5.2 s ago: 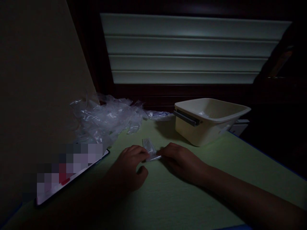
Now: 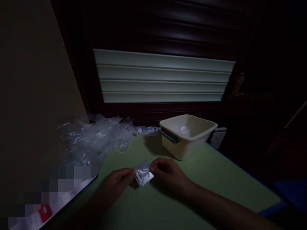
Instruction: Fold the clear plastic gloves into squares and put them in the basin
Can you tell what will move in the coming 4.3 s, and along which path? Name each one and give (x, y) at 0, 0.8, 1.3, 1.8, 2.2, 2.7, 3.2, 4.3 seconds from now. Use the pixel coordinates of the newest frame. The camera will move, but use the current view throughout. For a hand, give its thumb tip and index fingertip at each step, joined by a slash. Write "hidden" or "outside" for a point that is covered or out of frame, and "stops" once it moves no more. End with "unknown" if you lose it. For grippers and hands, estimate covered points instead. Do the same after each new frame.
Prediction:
folded clear plastic glove: (143, 173) (178, 124) (172, 133) hidden hidden hidden hidden hidden
loose clear plastic glove: (147, 130) (147, 130) (147, 130) (147, 130) (147, 130) (145, 132) (148, 136) (142, 176)
left hand: (136, 172)/(137, 185) (156, 178)/(158, 163) unknown
right hand: (150, 169)/(150, 173) (181, 121)/(181, 123) (174, 134)/(173, 133) (177, 132)/(174, 132) (155, 126)/(155, 128) (141, 141)/(142, 135) (142, 145)/(143, 140) (142, 174)/(147, 177)

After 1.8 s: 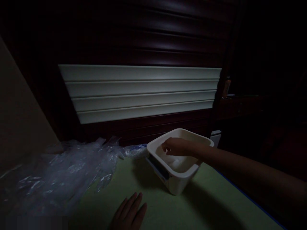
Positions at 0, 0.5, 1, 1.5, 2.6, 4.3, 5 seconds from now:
loose clear plastic glove: (135, 150) (135, 150) (134, 154) (138, 157) outside hidden outside
left hand: (140, 226)/(148, 206) outside/(144, 211) outside/(116, 225) outside/(116, 226) outside unknown
right hand: (169, 153)/(166, 153) (139, 160)/(141, 159) (128, 169)/(129, 160) (131, 171)/(133, 164) outside (129, 227)/(133, 199) (140, 201)/(142, 203)

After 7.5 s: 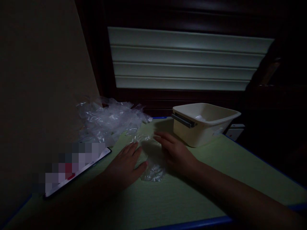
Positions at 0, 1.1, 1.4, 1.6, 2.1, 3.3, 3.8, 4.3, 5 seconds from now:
loose clear plastic glove: (153, 157) (153, 155) (152, 153) (153, 153) (151, 154) (153, 154) (152, 153) (152, 159) (157, 161)
left hand: (145, 163)/(142, 149) (146, 163)/(142, 149) (145, 163)/(141, 148) (145, 163)/(140, 148) (151, 171)/(139, 148) (146, 162)/(139, 147) (146, 162)/(139, 147) (143, 161)/(141, 151) (148, 165)/(141, 148)
right hand: (163, 149)/(150, 139) (149, 159)/(144, 152) (154, 152)/(152, 143) (161, 144)/(159, 141) (160, 146)/(153, 139) (160, 151)/(157, 143) (159, 163)/(155, 161) (165, 187)/(163, 184) (161, 160)/(159, 145)

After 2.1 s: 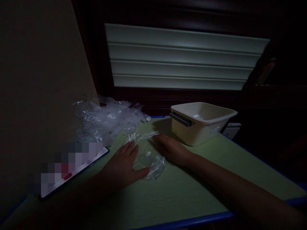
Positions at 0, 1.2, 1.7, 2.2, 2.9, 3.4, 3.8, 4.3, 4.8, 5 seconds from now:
loose clear plastic glove: (149, 153) (151, 153) (150, 152) (151, 158) (155, 160) (160, 179) (161, 179) (162, 178) (162, 173) (161, 173)
left hand: (149, 170)/(137, 147) (145, 161)/(137, 146) (144, 161)/(137, 146) (141, 160)/(139, 150) (146, 164)/(139, 147) (143, 181)/(147, 155) (141, 164)/(144, 149) (140, 165)/(146, 152) (141, 167)/(145, 152) (142, 166)/(144, 150)
right hand: (158, 145)/(151, 138) (158, 150)/(155, 142) (157, 162)/(154, 160) (163, 186)/(161, 183) (159, 159)/(158, 144) (158, 163)/(150, 154) (160, 159)/(158, 156) (160, 153)/(155, 149) (163, 145)/(157, 142) (156, 162)/(154, 165)

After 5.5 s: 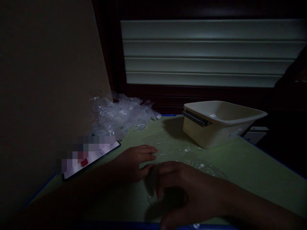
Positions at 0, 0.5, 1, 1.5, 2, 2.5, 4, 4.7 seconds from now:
loose clear plastic glove: (177, 162) (178, 162) (178, 163) (176, 172) stops
left hand: (151, 166)/(158, 162) (152, 165)/(158, 161) (152, 165)/(157, 162) (146, 170)/(157, 167) (154, 166)/(153, 170) (157, 169)/(156, 165) (159, 176)/(163, 177) (158, 179)/(163, 183)
right hand: outside/(158, 205) (161, 218)/(156, 218) (160, 216)/(156, 217) (162, 158)/(166, 161) (164, 148)/(165, 151) (167, 161)/(163, 154) (176, 157)/(176, 158) (177, 190)/(175, 186)

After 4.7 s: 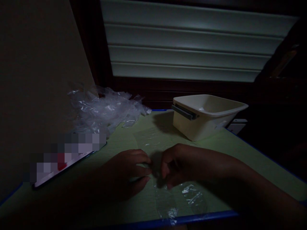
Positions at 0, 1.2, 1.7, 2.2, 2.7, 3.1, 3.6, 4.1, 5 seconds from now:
left hand: (147, 177)/(151, 180) (150, 175)/(151, 176) (151, 173)/(150, 175) (152, 176)/(150, 178) (152, 175)/(150, 178) (150, 173)/(154, 171) (146, 173)/(149, 177) (146, 178)/(151, 181) (151, 173)/(152, 176)
right hand: (165, 186)/(164, 183) (164, 195)/(157, 175) (160, 167)/(157, 158) (161, 158)/(156, 145) (156, 154)/(158, 151) (158, 146)/(162, 146) (160, 165)/(162, 165) (163, 193)/(164, 194) (162, 174)/(158, 168)

